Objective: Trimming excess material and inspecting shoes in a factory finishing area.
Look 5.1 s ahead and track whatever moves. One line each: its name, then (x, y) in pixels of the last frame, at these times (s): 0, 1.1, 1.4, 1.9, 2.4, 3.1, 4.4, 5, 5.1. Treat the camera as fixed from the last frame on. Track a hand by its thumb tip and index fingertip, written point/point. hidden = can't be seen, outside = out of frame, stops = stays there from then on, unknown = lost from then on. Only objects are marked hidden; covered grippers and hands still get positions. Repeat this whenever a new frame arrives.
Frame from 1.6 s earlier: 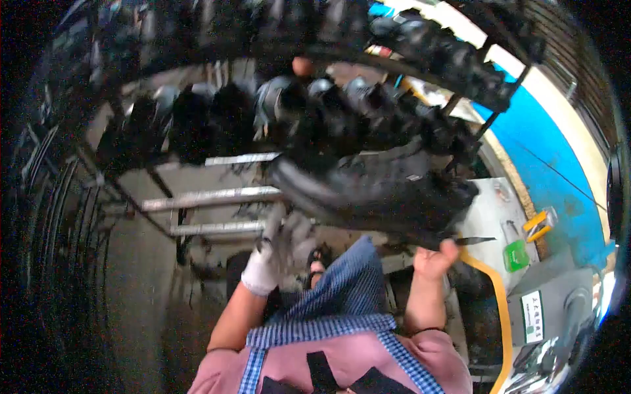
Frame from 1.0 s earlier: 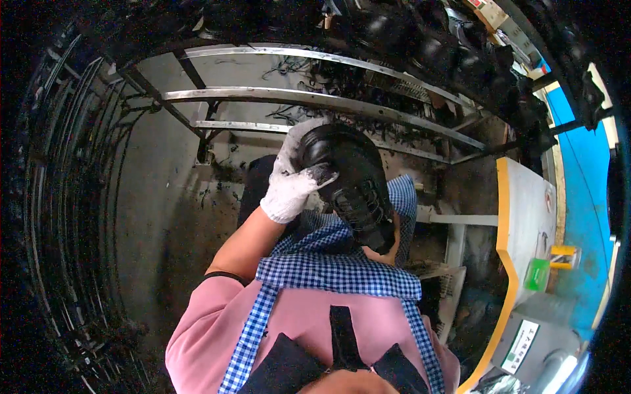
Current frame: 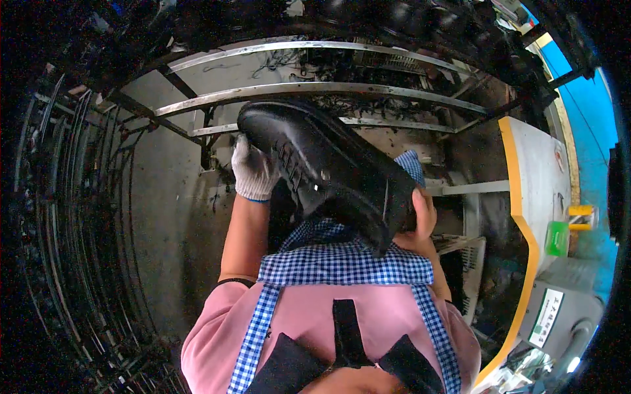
black lace-up shoe: (327, 172) (341, 147) (347, 142) (352, 144) (355, 157) (354, 156) hidden hidden hidden
yellow-handled trimming knife: hidden (403, 197) (401, 187) (397, 173) (383, 187) (452, 154) hidden hidden hidden
left hand: (239, 138)/(260, 114) (286, 128)/(301, 121) (286, 136)/(300, 129) (296, 147)/(311, 143) (334, 165)/(341, 155) (350, 170)/(350, 153) (298, 141)/(303, 132) (302, 138)/(308, 131) (302, 137)/(308, 130)
right hand: (383, 227)/(410, 193) (374, 204)/(410, 136) (372, 194)/(406, 128) (378, 171)/(411, 128) (368, 183)/(386, 140) (416, 154)/(410, 148) unknown

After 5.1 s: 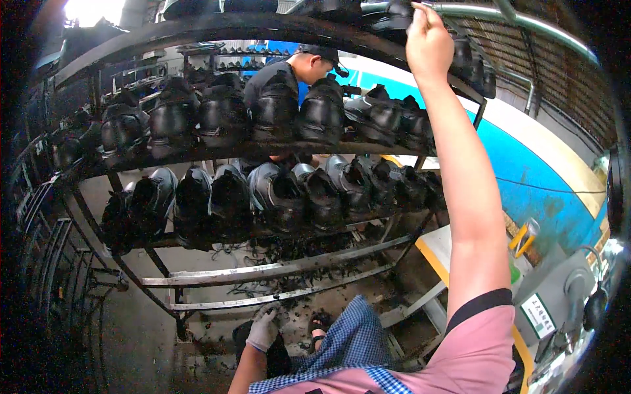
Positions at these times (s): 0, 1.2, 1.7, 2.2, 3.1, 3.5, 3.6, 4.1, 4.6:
black lace-up shoe: (329, 9) (348, 298) (323, 308) (313, 317) (321, 327) (300, 312) (299, 313) (292, 315) (287, 319)
yellow-handled trimming knife: hidden hidden (350, 311) (349, 317) (347, 327) (325, 309) (320, 310) (318, 313) (314, 311)
left hand: (274, 311)/(277, 305) (298, 339)/(305, 321) (294, 327)/(286, 305) (310, 339)/(312, 325) (318, 328)/(328, 320) (301, 343)/(298, 319) (296, 351)/(291, 322) (291, 347)/(284, 320) (303, 326)/(294, 311)
right hand: (396, 12)/(415, 12) (366, 283)/(362, 261) (329, 327)/(329, 282) (337, 308)/(333, 296) (336, 314)/(339, 311) (340, 323)/(333, 309) (341, 325)/(332, 312) (336, 329)/(327, 316) (329, 326)/(321, 312)

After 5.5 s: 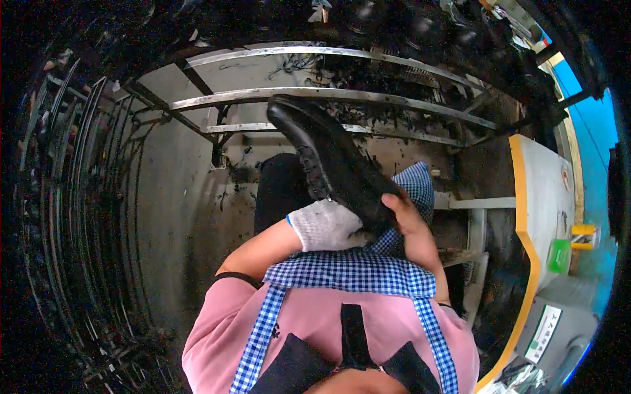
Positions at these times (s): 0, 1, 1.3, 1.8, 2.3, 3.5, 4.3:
black lace-up shoe: (335, 165) (342, 192) (353, 206) (356, 210) (357, 210) (314, 169) (362, 167)
yellow-handled trimming knife: hidden hidden (383, 178) (387, 184) (392, 182) (397, 214) hidden
left hand: (354, 242)/(361, 225) (347, 178)/(338, 129) (359, 195)/(356, 146) (363, 201)/(362, 155) (361, 198)/(361, 155) (238, 119)/(261, 103) (275, 128)/(286, 122)
right hand: (380, 204)/(373, 184) (412, 179)/(407, 167) (408, 196)/(398, 180) (414, 202)/(400, 187) (423, 199)/(409, 186) (384, 225)/(403, 186) (418, 209)/(422, 183)

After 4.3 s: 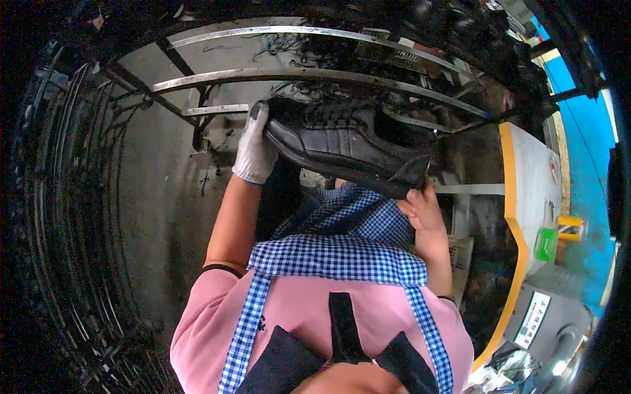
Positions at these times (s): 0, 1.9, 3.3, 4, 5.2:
black lace-up shoe: hidden hidden (306, 122) (320, 153) (294, 166)
left hand: (259, 105)/(270, 99) (324, 158)/(329, 136) (226, 127)/(246, 111) (291, 139)/(258, 98) (221, 113)/(243, 100)

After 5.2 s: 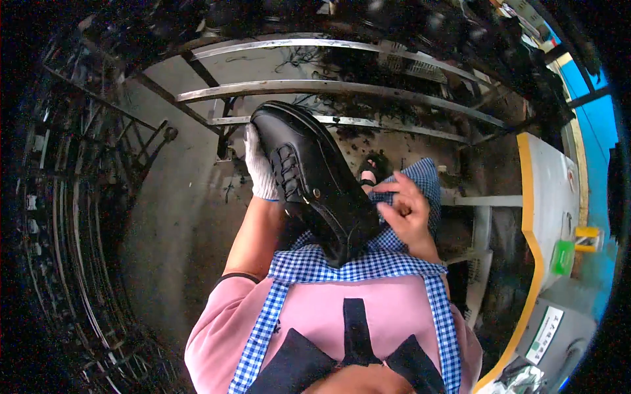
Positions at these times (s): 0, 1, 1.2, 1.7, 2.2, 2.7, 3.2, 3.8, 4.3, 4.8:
black lace-up shoe: (315, 179) (374, 154) (399, 148) (417, 131) (412, 138) (419, 149) (392, 78) hidden hidden hidden
yellow-handled trimming knife: (383, 198) (460, 161) (493, 176) (492, 182) (491, 187) hidden hidden hidden hidden hidden
left hand: (245, 126)/(267, 114) (306, 159)/(306, 141) (284, 136)/(275, 106) (322, 367)/(353, 351) (376, 286)/(397, 235) (324, 121)/(314, 81) (335, 157)/(311, 92) (323, 152)/(326, 136) (321, 149)/(326, 135) (325, 148)/(331, 138)
right hand: (380, 209)/(392, 173) (409, 193)/(425, 146) (437, 191)/(450, 168) (476, 195)/(468, 183) (464, 199)/(457, 187) (482, 190)/(479, 162) (367, 181)/(395, 125) unknown

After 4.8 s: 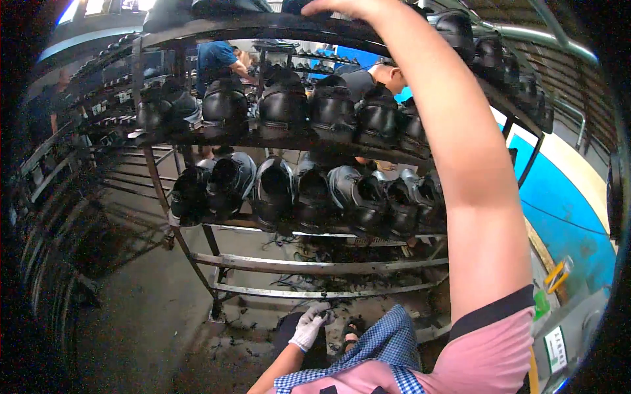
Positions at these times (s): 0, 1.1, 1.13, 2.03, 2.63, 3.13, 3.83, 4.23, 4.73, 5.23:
black lace-up shoe: (314, 8) (324, 303) (326, 305) (360, 338) (361, 340) (360, 342) (355, 341) (356, 341) (348, 338) (318, 332)
yellow-handled trimming knife: hidden (382, 359) (389, 357) (393, 308) (389, 311) (392, 308) (389, 306) (390, 305) (388, 299) (373, 319)
left hand: (324, 315)/(328, 307) (310, 276)/(296, 259) (313, 279)/(298, 260) (362, 324)/(352, 298) (367, 329)/(356, 304) (364, 325)/(355, 304) (355, 324)/(347, 302) (358, 325)/(349, 302) (345, 320)/(335, 297) (275, 295)/(292, 283)
right hand: (306, 14)/outside (373, 355)/(367, 338) (376, 354)/(373, 333) (395, 318)/(392, 299) (407, 313)/(398, 307) (414, 310)/(404, 304) (408, 309)/(399, 302) (410, 309)/(401, 302) (400, 307)/(395, 299) (368, 324)/(365, 316)

